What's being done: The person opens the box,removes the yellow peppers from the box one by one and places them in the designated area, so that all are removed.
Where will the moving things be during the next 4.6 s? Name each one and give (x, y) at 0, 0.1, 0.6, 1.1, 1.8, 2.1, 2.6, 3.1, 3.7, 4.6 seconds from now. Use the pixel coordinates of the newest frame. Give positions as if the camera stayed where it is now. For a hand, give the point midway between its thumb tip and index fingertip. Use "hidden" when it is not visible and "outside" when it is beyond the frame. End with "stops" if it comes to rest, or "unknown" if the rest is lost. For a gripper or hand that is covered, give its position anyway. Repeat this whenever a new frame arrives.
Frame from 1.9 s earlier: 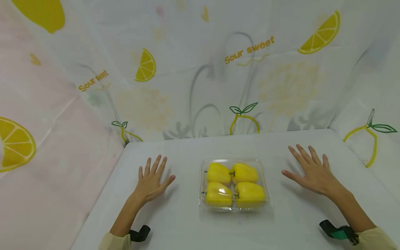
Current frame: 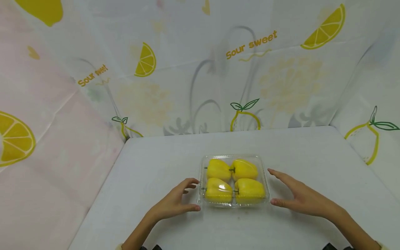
right hand: (266, 186) (265, 186) (263, 187) (262, 187) (263, 186) (263, 186) (268, 200) (268, 206) (268, 204) (272, 166)

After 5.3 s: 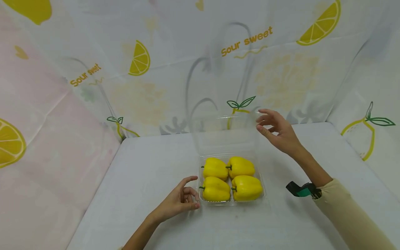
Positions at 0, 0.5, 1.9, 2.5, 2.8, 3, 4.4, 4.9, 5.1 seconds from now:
right hand: (256, 121) (249, 133) (249, 142) (250, 144) (248, 152) (247, 159) (244, 189) stops

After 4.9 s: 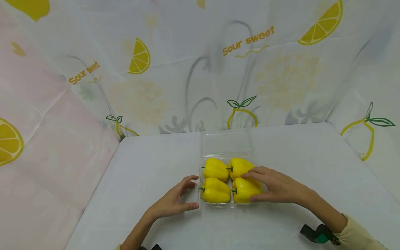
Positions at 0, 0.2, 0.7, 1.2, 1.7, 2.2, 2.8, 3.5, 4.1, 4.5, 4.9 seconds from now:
yellow bell pepper: (247, 190) (247, 190) (248, 190) (248, 189) (249, 187) (251, 184) (263, 168) (274, 158) (278, 162) (278, 165) (277, 166)
right hand: (243, 190) (243, 190) (243, 190) (244, 188) (248, 183) (250, 181) (262, 166) (273, 156) (277, 159) (275, 160) (275, 162)

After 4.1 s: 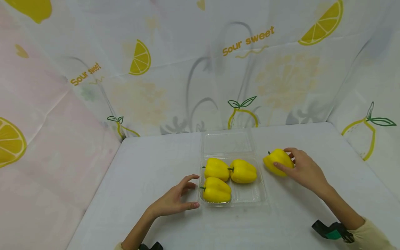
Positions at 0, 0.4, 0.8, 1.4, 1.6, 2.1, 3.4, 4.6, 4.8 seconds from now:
right hand: (277, 159) (276, 160) (275, 162) (276, 159) (273, 161) (258, 163) (223, 192) (210, 191) (210, 191)

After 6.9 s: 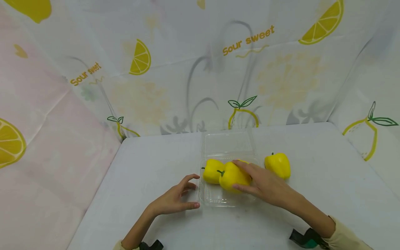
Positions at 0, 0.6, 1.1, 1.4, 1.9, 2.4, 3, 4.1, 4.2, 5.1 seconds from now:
yellow bell pepper: (235, 177) (253, 165) (267, 156) (276, 152) (289, 149) (297, 148) (302, 152) (300, 161) stops
right hand: (230, 175) (249, 163) (265, 154) (276, 149) (290, 145) (298, 144) (301, 148) (299, 156) (299, 157) (296, 153)

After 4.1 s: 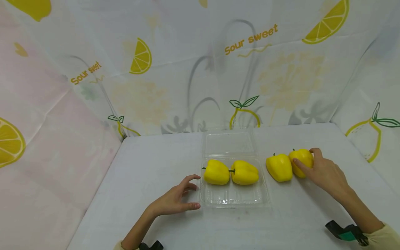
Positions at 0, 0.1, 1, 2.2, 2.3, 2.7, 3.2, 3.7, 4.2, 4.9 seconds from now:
right hand: (301, 157) (301, 158) (298, 154) (262, 161) (260, 162) (254, 166) (248, 170) (243, 173) (240, 174) (240, 174)

